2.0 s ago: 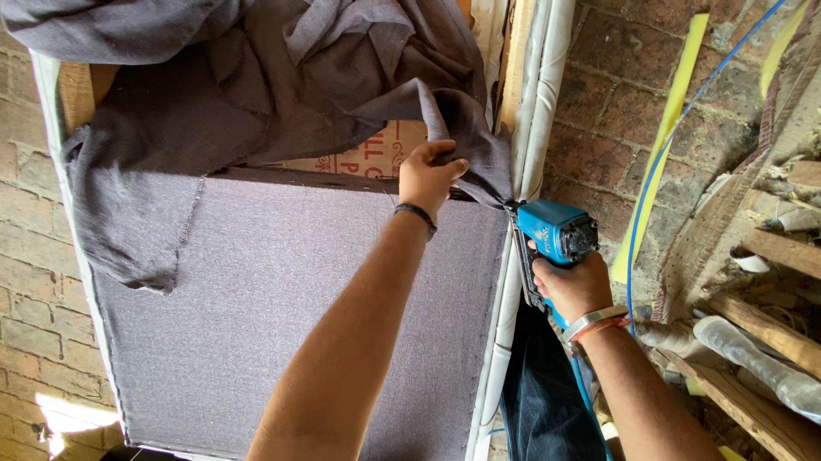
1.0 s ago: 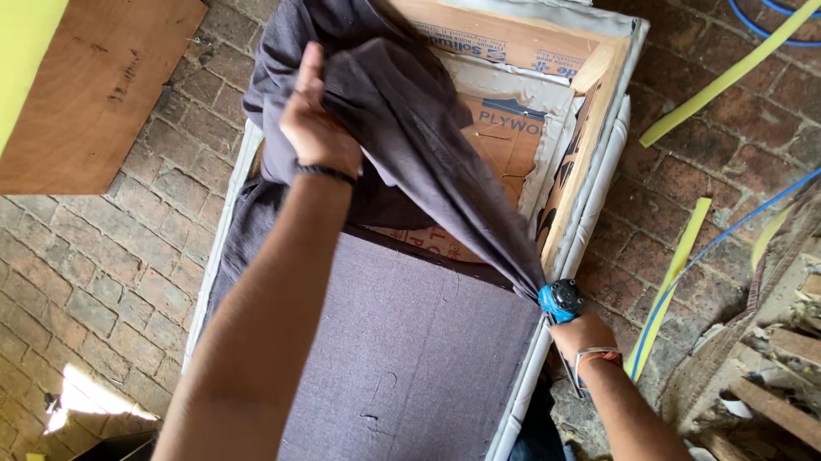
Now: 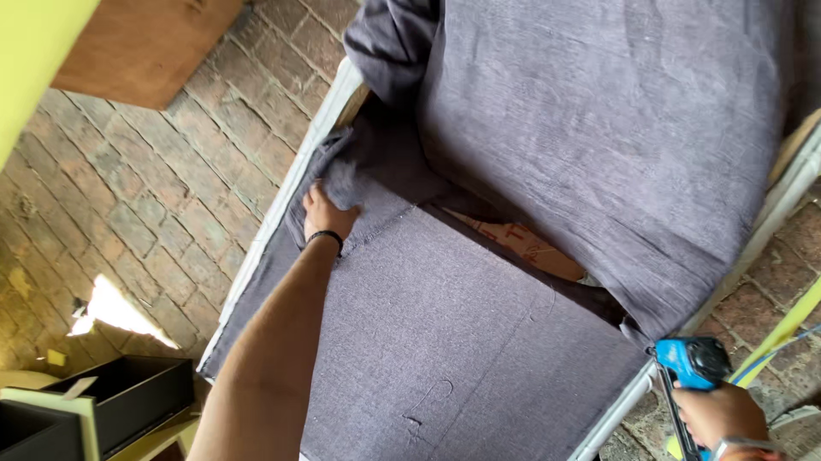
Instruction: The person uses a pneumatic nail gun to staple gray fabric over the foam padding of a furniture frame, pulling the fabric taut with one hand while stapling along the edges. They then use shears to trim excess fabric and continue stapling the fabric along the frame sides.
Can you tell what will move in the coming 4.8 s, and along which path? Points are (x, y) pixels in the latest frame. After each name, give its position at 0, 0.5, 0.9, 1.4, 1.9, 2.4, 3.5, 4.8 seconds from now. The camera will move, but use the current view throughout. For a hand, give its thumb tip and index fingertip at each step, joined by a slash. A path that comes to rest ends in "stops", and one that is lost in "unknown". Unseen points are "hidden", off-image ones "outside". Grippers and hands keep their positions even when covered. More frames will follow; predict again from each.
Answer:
blue pneumatic staple gun: (689, 368) (720, 377) (705, 371) (720, 386) (701, 388) (623, 354) (538, 320) (640, 417)
loose gray fabric sheet: (564, 134) (551, 147) (536, 134) (519, 178) (519, 178) (519, 178) (519, 178) (528, 182)
left hand: (360, 206)/(313, 174) (302, 142)/(318, 156) (253, 106)/(213, 75) (439, 227)/(426, 198) (435, 230)/(427, 198) (430, 230)/(429, 191) (410, 238)/(411, 199) (597, 321)/(604, 321)
right hand: (671, 391)/(685, 409) (700, 399)/(717, 420) (694, 398)/(711, 419) (706, 414)/(723, 434) (677, 414)/(693, 431) (588, 361)/(589, 371) (515, 339)/(522, 337) (599, 423)/(590, 430)

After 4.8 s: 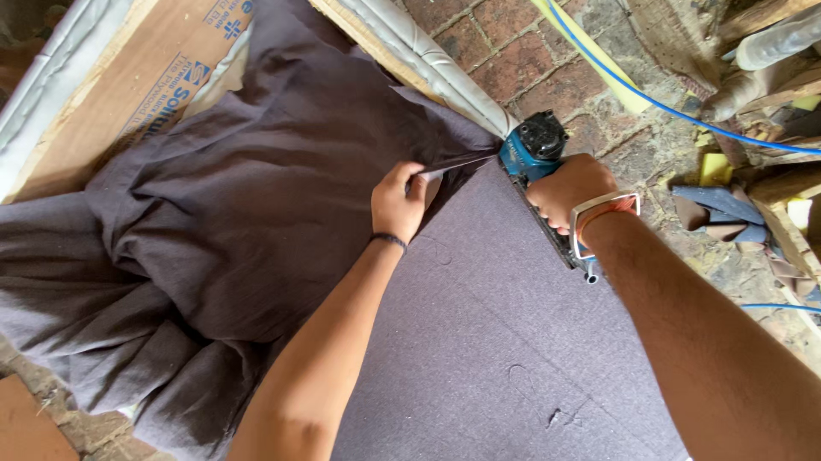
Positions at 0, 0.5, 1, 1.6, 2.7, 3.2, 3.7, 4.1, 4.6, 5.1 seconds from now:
blue pneumatic staple gun: (534, 154) (547, 168) (527, 172) (493, 204) (413, 285) (388, 310) (361, 336) (345, 351) (329, 367) (311, 385)
loose gray fabric sheet: (244, 230) (245, 249) (235, 242) (246, 249) (220, 265) (219, 268) (227, 280) (229, 291) (231, 296) (244, 289)
left hand: (426, 177)/(426, 170) (426, 237)/(442, 215) (402, 253)/(410, 239) (387, 273)/(396, 258) (328, 332)/(332, 324) (314, 349)/(319, 340) (288, 369)/(294, 359) (277, 386)/(277, 371) (281, 382)/(279, 367) (259, 355)/(258, 353)
right hand: (537, 198)/(543, 209) (527, 201)/(533, 211) (508, 203)/(517, 219) (480, 238)/(491, 249) (405, 317)/(422, 325) (381, 343)/(401, 345) (354, 369)/(371, 372) (340, 385)/(355, 384) (328, 400)/(347, 394) (311, 418)/(320, 414)

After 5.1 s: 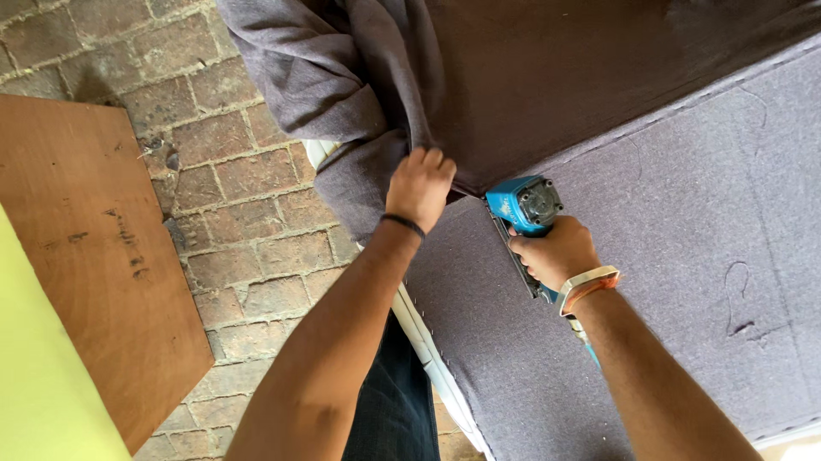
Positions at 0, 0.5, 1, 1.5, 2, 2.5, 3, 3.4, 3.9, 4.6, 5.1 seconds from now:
blue pneumatic staple gun: (522, 211) (528, 211) (526, 208) (524, 203) (527, 204) (527, 203) (448, 218) (430, 212) (487, 223) (538, 223) (513, 220)
loose gray fabric sheet: (468, 90) (462, 88) (443, 90) (408, 68) (444, 74) (440, 69) (443, 80) (449, 80) (445, 76) (438, 95) (431, 101)
left hand: (439, 173)/(442, 170) (421, 212)/(398, 177) (216, 210)/(216, 213) outside (359, 146)/(367, 110) (393, 204)/(381, 199) (393, 206)/(391, 176) (400, 161)/(399, 150) (388, 127)/(389, 137) (371, 219)/(373, 240) (378, 229)/(374, 244)
right hand: (511, 242)/(515, 244) (510, 240)/(508, 237) (508, 235)/(505, 234) (507, 230)/(505, 228) (508, 232)/(507, 229) (508, 232)/(506, 228) (438, 238)/(439, 242) (418, 211)/(413, 220) (466, 246)/(465, 244) (509, 251)/(514, 244) (496, 250)/(500, 254)

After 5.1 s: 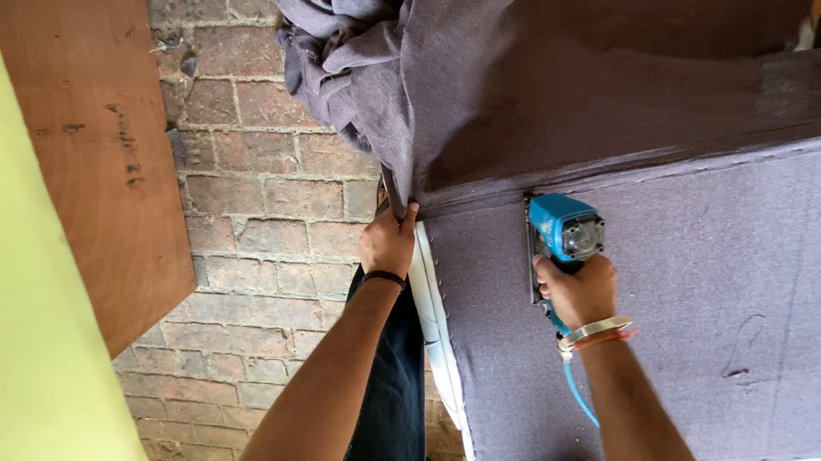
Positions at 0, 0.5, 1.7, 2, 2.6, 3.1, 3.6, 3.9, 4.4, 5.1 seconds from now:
blue pneumatic staple gun: (564, 234) (527, 241) (463, 254) (460, 254) (480, 254) (528, 265) (665, 335) outside outside (680, 198)
loose gray fabric sheet: (520, 90) (512, 87) (521, 81) (523, 83) (524, 86) (530, 88) (643, 43) stops
left hand: (416, 206)/(405, 220) (417, 206)/(406, 221) (415, 206)/(410, 223) (413, 206)/(411, 223) (409, 208)/(401, 222) (452, 219)/(441, 202) (477, 226)/(461, 196) (728, 334)/(710, 315) (694, 436)/(675, 415) (472, 295)/(464, 245)
right hand: (538, 260)/(541, 264) (511, 269)/(520, 275) (465, 281)/(473, 271) (459, 281)/(469, 272) (477, 278)/(487, 275) (507, 291)/(511, 298) (622, 347)/(620, 349) outside outside (641, 225)/(644, 219)

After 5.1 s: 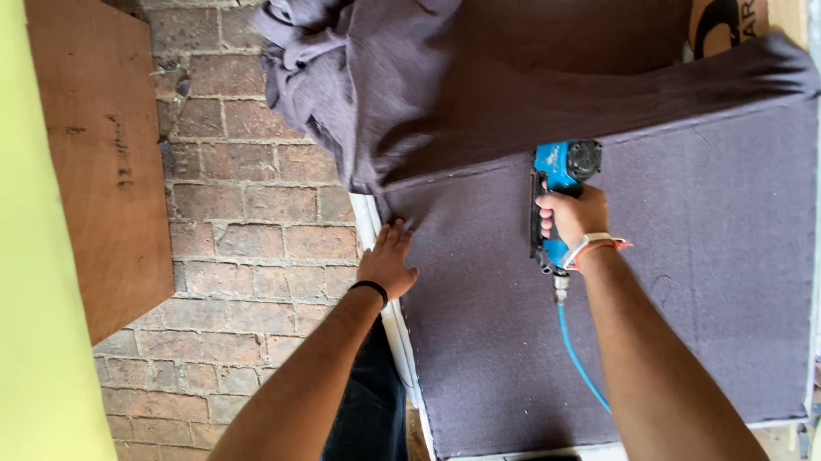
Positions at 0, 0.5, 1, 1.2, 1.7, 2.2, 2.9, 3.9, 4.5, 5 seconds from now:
blue pneumatic staple gun: (564, 173) (585, 215) outside outside outside outside outside outside hidden hidden
left hand: (414, 272)/(407, 229) (414, 276)/(409, 258) (593, 383)/(587, 368) outside outside outside outside outside outside unknown
right hand: (538, 197)/(541, 193) (560, 235)/(564, 240) outside outside outside outside outside outside unknown

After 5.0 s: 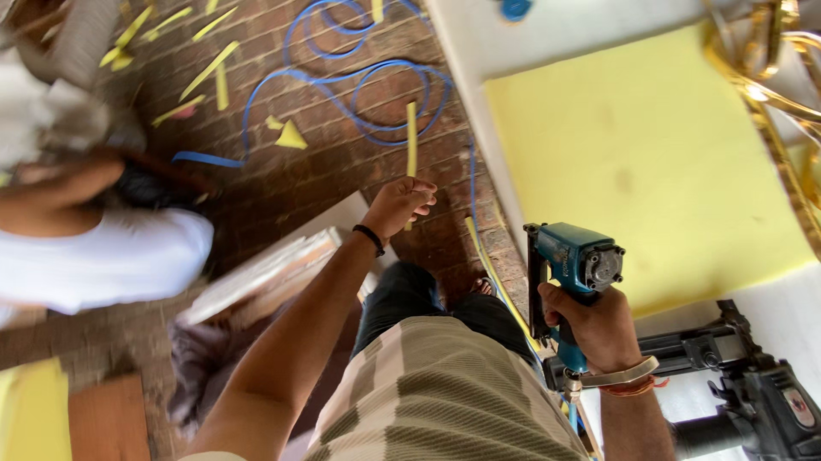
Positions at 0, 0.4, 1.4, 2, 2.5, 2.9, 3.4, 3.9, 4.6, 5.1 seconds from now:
blue pneumatic staple gun: (573, 266) (568, 304) (115, 352) (134, 305) (236, 345) (256, 342) (256, 321) (257, 259) (245, 279) (251, 278)
loose gray fabric sheet: (224, 365) (224, 365) (224, 365) (224, 365) (224, 365) (276, 375) (256, 389) (261, 379) (255, 363) (272, 350)
left hand: (426, 192)/(432, 189) (498, 133)/(503, 137) (341, 268)/(343, 275) (283, 233)/(284, 239) (300, 282)/(302, 283) (335, 301)/(347, 300) (262, 291)/(266, 296) (259, 240)/(266, 247) (316, 265)/(325, 265) (290, 274)/(301, 266)
right hand: (543, 290)/(547, 299) (533, 303)/(550, 311) (109, 355)/(120, 379) (123, 286)/(122, 305) (225, 328)/(223, 336) (245, 333)/(246, 342) (242, 302)/(248, 329) (243, 257)/(257, 272) (235, 273)/(242, 285) (241, 274)/(246, 285)

